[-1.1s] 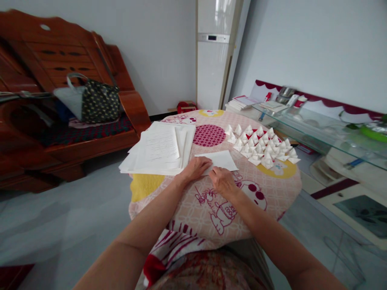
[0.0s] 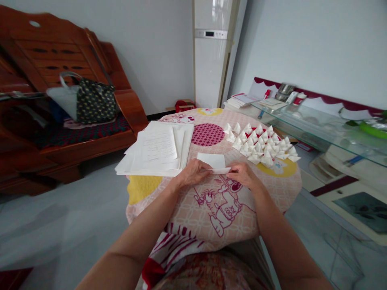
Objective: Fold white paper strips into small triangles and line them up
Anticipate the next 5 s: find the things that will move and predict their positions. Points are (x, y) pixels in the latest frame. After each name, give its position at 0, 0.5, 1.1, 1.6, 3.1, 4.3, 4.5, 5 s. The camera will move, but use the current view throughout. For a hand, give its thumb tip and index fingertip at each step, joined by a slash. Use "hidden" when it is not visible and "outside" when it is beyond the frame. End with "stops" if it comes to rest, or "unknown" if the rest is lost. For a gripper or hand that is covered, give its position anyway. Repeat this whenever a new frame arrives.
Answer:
left hand: (211, 172)/(211, 177) (205, 167)/(206, 156) (202, 161)/(200, 149) (200, 161)/(199, 148) (201, 162)/(195, 148) (208, 168)/(221, 167) stops
right hand: (228, 175)/(227, 176) (227, 169)/(228, 172) (226, 168)/(223, 165) (226, 167)/(223, 164) stops

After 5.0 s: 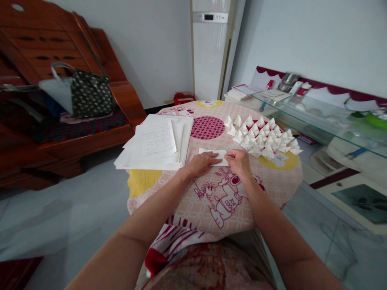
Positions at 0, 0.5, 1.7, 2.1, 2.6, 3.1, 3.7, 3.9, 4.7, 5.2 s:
left hand: (210, 164)/(222, 161) (210, 162)/(220, 160) (211, 163)/(219, 158) (214, 165)/(217, 156) (201, 164)/(210, 154) (196, 158)/(207, 150) (207, 163)/(214, 160) (208, 162)/(213, 152) (190, 138)/(199, 142) (208, 151)/(207, 146)
right hand: (226, 158)/(223, 157) (222, 164)/(220, 165) (220, 165)/(220, 165) (219, 165)/(220, 165) (219, 165)/(221, 165) (220, 165)/(221, 165) (225, 159)/(225, 159) (224, 159)/(225, 160) (234, 152)/(235, 150) (234, 156)/(233, 153)

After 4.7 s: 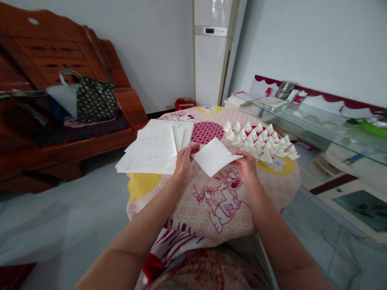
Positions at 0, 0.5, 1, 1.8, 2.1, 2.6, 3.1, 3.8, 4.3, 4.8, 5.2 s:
left hand: (190, 143)/(199, 146) (208, 156)/(207, 150) (203, 150)/(204, 154) (214, 152)/(216, 149) (214, 151)/(216, 149) (212, 151)/(216, 150) (213, 151)/(215, 155) stops
right hand: (233, 157)/(234, 155) (233, 160)/(232, 158) (228, 154)/(227, 149) (224, 159)/(216, 145) (221, 160)/(214, 146) (221, 160)/(213, 144) (221, 160)/(213, 145) (222, 160)/(213, 145) (219, 155)/(212, 148) (219, 152)/(215, 158) (218, 152)/(214, 157)

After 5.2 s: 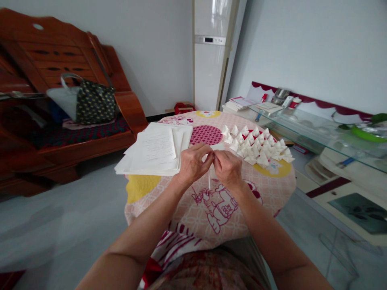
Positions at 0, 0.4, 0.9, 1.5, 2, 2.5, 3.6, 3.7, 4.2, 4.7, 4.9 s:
white paper sheet with writing: (213, 166) (213, 166) (213, 167) (214, 166) (215, 164) (225, 151) (219, 170) (214, 168) (218, 175) stops
left hand: (211, 153)/(212, 157) (210, 153)/(212, 156) (211, 153)/(211, 157) (212, 155)/(214, 158) (212, 152)/(215, 155) (209, 150)/(212, 151) (200, 141)/(193, 148) (198, 148)/(194, 151) (211, 170)/(212, 160) stops
right hand: (216, 154)/(213, 160) (216, 153)/(213, 158) (218, 154)/(215, 160) (219, 154)/(216, 163) (220, 154)/(216, 159) (223, 162)/(218, 158) (254, 149)/(254, 150) (245, 156)/(244, 158) (239, 162)/(239, 169) (240, 166)/(241, 168) (240, 166)/(240, 169)

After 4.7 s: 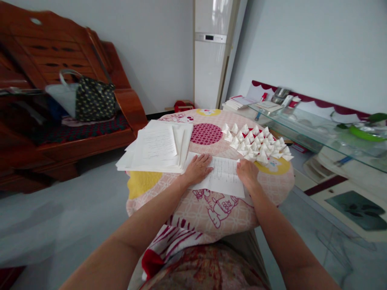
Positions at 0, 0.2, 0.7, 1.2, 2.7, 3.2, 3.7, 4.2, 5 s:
right hand: (240, 163)/(240, 166) (240, 164)/(240, 167) (240, 165)/(239, 167) (241, 164)/(240, 167) (243, 167)/(243, 172) (244, 168)/(246, 175) (244, 171)/(245, 176) (246, 175)/(247, 181) (246, 180)/(250, 188)

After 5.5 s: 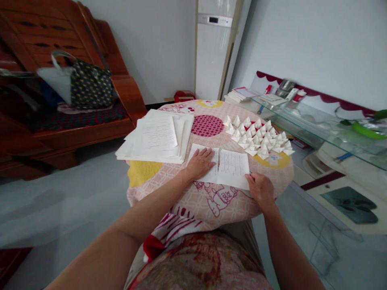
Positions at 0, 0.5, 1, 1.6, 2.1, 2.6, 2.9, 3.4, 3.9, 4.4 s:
white paper sheet with writing: (233, 169) (239, 170) (237, 169) (236, 170) (235, 170) (235, 171) (235, 171) (228, 161) (218, 160) (214, 160)
white paper half-sheet: (203, 163) (204, 163) (203, 162) (202, 161) (205, 152) (198, 126) (193, 133) (191, 127) (188, 116) (192, 118)
left hand: (213, 163)/(214, 153) (213, 163)/(214, 153) (210, 186)/(217, 164) (200, 184)/(217, 170) (205, 167)/(216, 150) (198, 139)/(207, 130) (199, 146)/(202, 134) (212, 180)/(222, 155) (198, 130)/(194, 109) (188, 121)/(189, 118)
right hand: (248, 176)/(249, 183) (251, 176)/(251, 183) (250, 176)/(251, 185) (250, 176)/(250, 184) (250, 176)/(250, 185) (250, 176)/(249, 184) (249, 175)/(250, 185) (241, 163)/(243, 171) (231, 159)/(237, 165) (227, 159)/(232, 165)

